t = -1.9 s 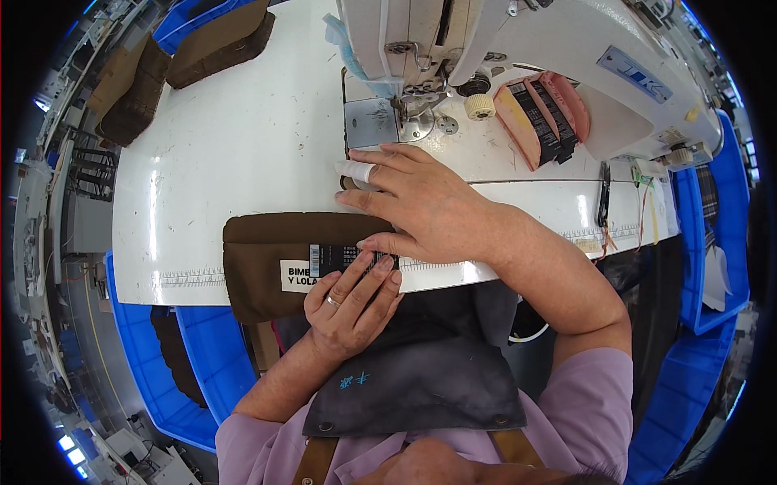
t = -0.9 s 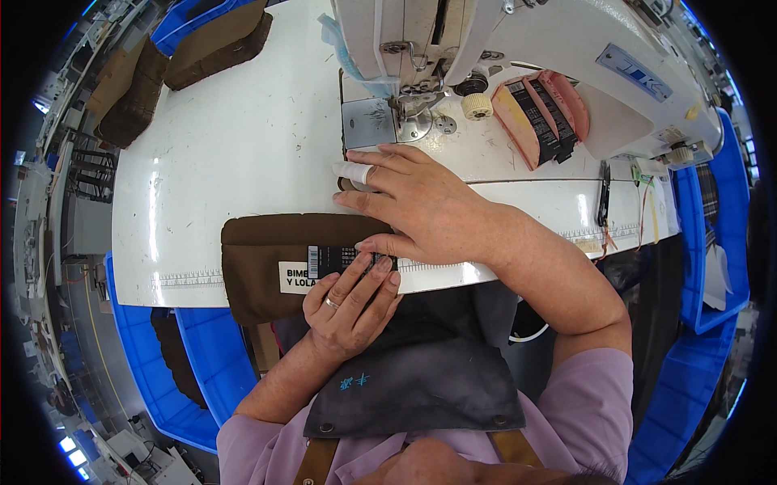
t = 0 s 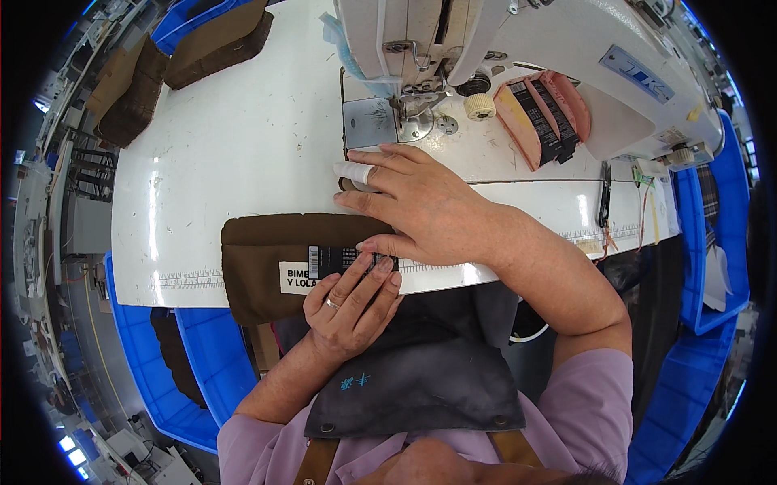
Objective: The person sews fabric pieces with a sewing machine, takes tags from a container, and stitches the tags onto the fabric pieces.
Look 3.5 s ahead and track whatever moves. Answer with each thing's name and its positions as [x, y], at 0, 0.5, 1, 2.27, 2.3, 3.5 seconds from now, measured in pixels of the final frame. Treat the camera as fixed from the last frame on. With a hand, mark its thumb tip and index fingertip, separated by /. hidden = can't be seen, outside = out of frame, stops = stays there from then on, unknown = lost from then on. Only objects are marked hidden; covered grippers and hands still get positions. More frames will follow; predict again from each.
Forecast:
right hand: [366, 245]/[340, 199] [368, 246]/[342, 200] [367, 246]/[342, 199] [378, 225]/[344, 206] [379, 224]/[344, 205] [374, 233]/[349, 211]

